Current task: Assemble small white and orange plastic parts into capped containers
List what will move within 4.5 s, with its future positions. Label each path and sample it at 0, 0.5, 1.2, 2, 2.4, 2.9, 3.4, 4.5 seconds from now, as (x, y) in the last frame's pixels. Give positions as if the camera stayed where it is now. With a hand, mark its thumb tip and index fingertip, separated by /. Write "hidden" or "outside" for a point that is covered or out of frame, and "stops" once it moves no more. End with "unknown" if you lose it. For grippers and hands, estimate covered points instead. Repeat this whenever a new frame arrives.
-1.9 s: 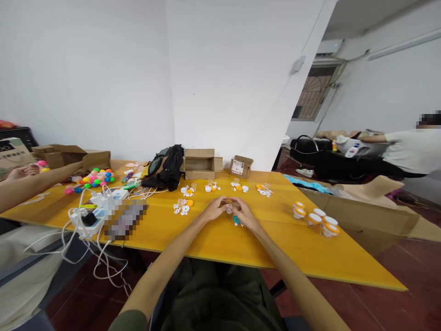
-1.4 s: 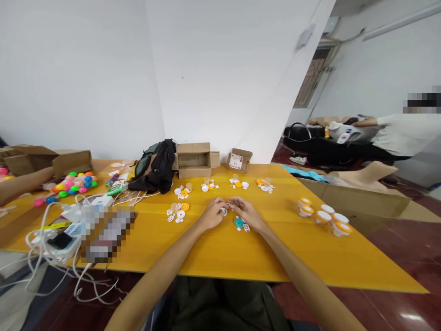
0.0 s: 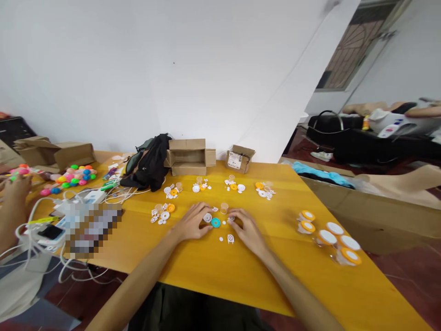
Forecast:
teal round plastic base: (216, 222) (216, 222) (216, 222) (214, 221) (211, 215) (213, 228) (213, 234) (213, 233)
tiny white plastic gear: (221, 239) (221, 239) (221, 239) (221, 239) (221, 239) (221, 239) (221, 239) (215, 233)
left hand: (210, 227)/(215, 217) (208, 222)/(212, 221) (204, 218)/(210, 214) (216, 224)/(217, 221) (210, 217)/(211, 214) (213, 233)/(214, 228) (213, 238)/(218, 234) (213, 237)/(217, 232)
right hand: (229, 220)/(226, 221) (228, 226)/(226, 225) (231, 234)/(227, 233) (237, 223)/(233, 226) (223, 229)/(220, 232) (237, 228)/(233, 229) (224, 239)/(220, 238) (220, 232)/(215, 235)

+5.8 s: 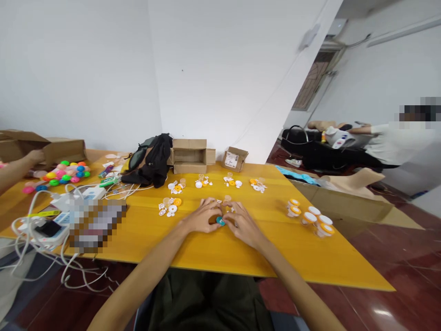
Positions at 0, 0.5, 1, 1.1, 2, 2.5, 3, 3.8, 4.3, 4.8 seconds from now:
right hand: (226, 219)/(221, 223) (225, 218)/(221, 223) (224, 220)/(221, 224) (224, 220)/(221, 224) (229, 211)/(225, 214) (222, 214)/(220, 219) (222, 215)/(220, 220) (224, 220)/(223, 222) stops

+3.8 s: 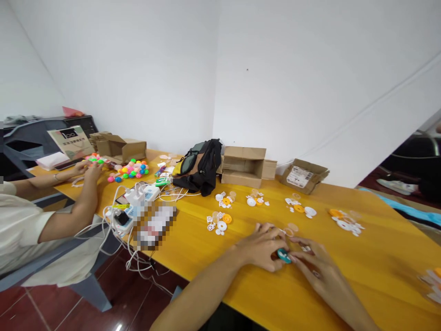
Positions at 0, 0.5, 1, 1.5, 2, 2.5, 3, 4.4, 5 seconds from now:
teal round plastic base: (284, 256) (285, 258) (285, 258) (282, 254) (281, 250) stops
left hand: (283, 264)/(288, 254) (282, 266)/(288, 254) (287, 267)/(287, 252) (285, 261)/(284, 251) (281, 256)/(284, 250) (281, 255)/(283, 249) (282, 255)/(283, 249) (283, 258)/(285, 252) (284, 258)/(284, 251)
right hand: (291, 258)/(285, 256) (291, 263)/(287, 257) (290, 262)/(287, 258) (289, 252)/(285, 255) (287, 247)/(280, 251) (288, 249)/(279, 252) stops

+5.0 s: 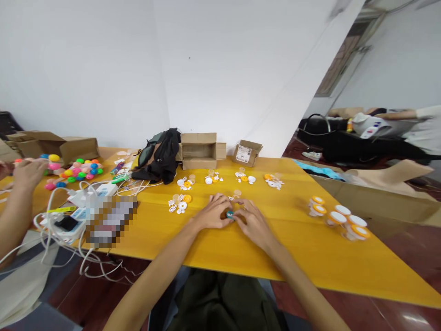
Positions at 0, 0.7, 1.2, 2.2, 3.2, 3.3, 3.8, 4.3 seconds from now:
white round plastic cap: hidden hidden hidden hidden (220, 202) (220, 202) (226, 205) (230, 210)
left hand: (232, 220)/(232, 215) (232, 220)/(231, 216) (231, 219)/(231, 216) (230, 218)/(233, 215) (216, 207)/(225, 201) (216, 206)/(223, 202) (224, 208)/(228, 204) (228, 213)/(235, 209)
right hand: (235, 214)/(231, 219) (233, 214)/(231, 218) (233, 213)/(231, 217) (248, 213)/(238, 212) (239, 212)/(236, 207) (237, 215)/(234, 209) (242, 215)/(240, 208) (241, 217)/(239, 209)

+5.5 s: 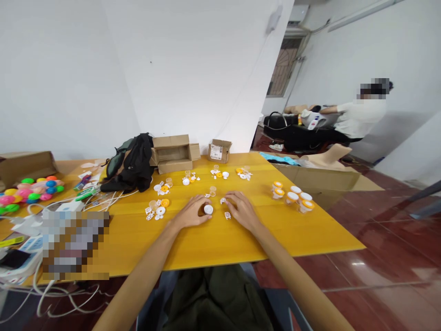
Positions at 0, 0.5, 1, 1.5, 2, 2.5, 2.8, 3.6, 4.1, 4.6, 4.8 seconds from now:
white square plastic frame: (227, 215) (227, 215) (227, 215) (227, 215) (227, 215) (241, 220) (229, 211) (198, 188) (200, 190) stops
small white plastic plate: (223, 200) (221, 199) (224, 198) (227, 196) (230, 194) (231, 193) (231, 194) (215, 190) (207, 190) (203, 191) (203, 192)
left hand: (208, 216)/(212, 208) (206, 210)/(209, 207) (206, 211)/(209, 204) (206, 211)/(209, 204) (224, 216)/(228, 212) (235, 221)/(241, 219) (237, 222)/(239, 224) (202, 189)/(200, 186) (203, 190)/(200, 190) (202, 190)/(201, 190) (203, 190)/(204, 191)
right hand: (226, 201)/(221, 201) (220, 197)/(216, 195) (219, 195)/(214, 192) (223, 200)/(220, 203) (227, 193)/(224, 191) (227, 192)/(227, 194) (228, 192)/(228, 192) (213, 191)/(213, 189) (207, 190)/(205, 189) (203, 193)/(202, 191) (203, 194)/(202, 192)

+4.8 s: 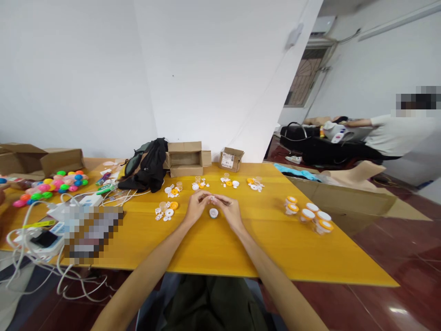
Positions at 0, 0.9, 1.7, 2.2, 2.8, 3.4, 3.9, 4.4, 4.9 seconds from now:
left hand: (212, 196)/(213, 197) (213, 201)/(215, 200) (216, 201)/(213, 201) (216, 200)/(212, 201) (216, 203)/(212, 202) (217, 204)/(214, 203) (217, 203)/(215, 204) (218, 204)/(213, 205) (219, 206)/(214, 204)
right hand: (212, 200)/(211, 198) (216, 198)/(215, 197) (216, 200)/(212, 201) (215, 201)/(213, 199) (215, 202)/(211, 200) (215, 202)/(211, 199) (215, 202)/(214, 198) (215, 202)/(214, 202) (216, 201)/(218, 203)

